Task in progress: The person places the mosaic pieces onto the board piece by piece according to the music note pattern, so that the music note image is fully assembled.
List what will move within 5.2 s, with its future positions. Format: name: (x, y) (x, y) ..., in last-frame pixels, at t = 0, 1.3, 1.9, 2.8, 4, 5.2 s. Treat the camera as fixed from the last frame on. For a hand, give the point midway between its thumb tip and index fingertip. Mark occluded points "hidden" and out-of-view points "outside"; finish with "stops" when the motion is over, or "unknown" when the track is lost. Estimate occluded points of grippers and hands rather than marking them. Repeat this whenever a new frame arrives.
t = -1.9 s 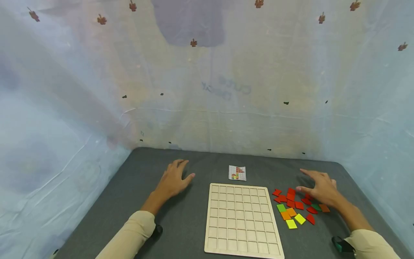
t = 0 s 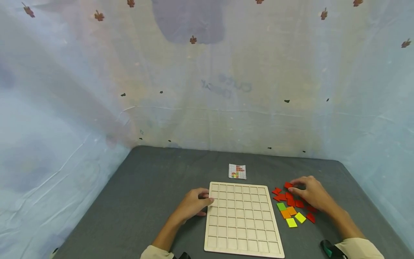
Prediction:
red square tile: (289, 186) (252, 187) (243, 187) (239, 188) stops
left hand: (209, 196) (207, 205) stops
right hand: (288, 189) (251, 189) (242, 189) (238, 191) (246, 188) (271, 186)

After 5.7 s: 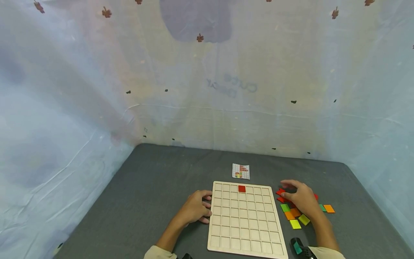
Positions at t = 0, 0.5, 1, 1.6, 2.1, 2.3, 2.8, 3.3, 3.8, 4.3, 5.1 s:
red triangle tile: (282, 191) (282, 191) (282, 191) (281, 189) (279, 187) (274, 186) (265, 186) (257, 186) (252, 186) (250, 188) (248, 190)
right hand: (279, 189) (280, 190) (280, 192) (279, 193) (273, 190) (270, 189) (261, 189) (253, 189) (247, 190) stops

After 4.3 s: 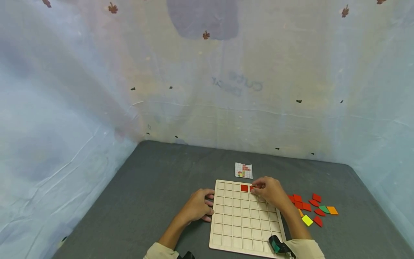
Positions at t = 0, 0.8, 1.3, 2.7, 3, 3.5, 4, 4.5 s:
red square tile: hidden hidden hidden (290, 198) (290, 198) (289, 195) (283, 191) (273, 189)
right hand: (250, 191) (252, 190) (262, 188) (288, 197) (288, 198) (288, 197) (280, 194) (271, 192)

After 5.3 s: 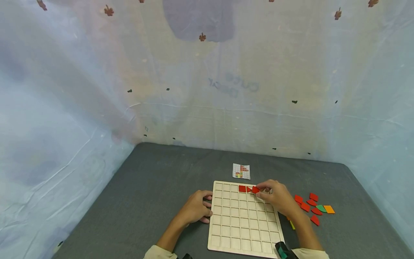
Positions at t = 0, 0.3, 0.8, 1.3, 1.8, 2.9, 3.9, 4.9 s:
red square tile: (256, 190) (251, 191) (247, 194) (244, 196) stops
right hand: (254, 193) (250, 194) (245, 196) (242, 198) (241, 198) (272, 189) (311, 192) (315, 198)

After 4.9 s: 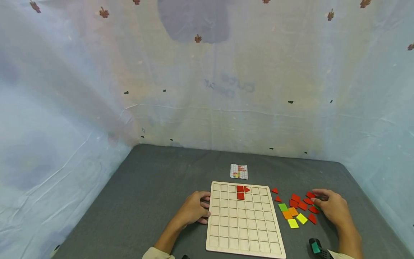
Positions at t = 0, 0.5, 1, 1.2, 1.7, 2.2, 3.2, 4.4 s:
red square tile: (310, 195) (306, 192) (289, 189) (284, 188) (274, 189) (263, 190) (250, 197) (249, 197)
right hand: (312, 197) (307, 193) (289, 190) (283, 190) (273, 190) (262, 192) (248, 198) (257, 194)

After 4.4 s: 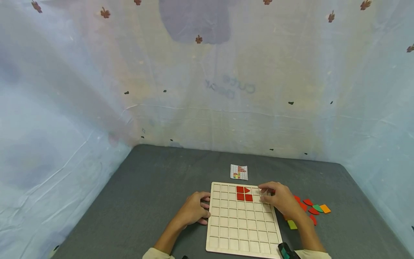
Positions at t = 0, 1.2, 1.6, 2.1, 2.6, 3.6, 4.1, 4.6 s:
red triangle tile: (278, 200) (278, 200) (278, 199) (277, 197) (276, 196) (264, 194) (259, 195) (258, 197)
right hand: (257, 195) (276, 197) (276, 200) (272, 200) (272, 199) (259, 197) (253, 199) (254, 200)

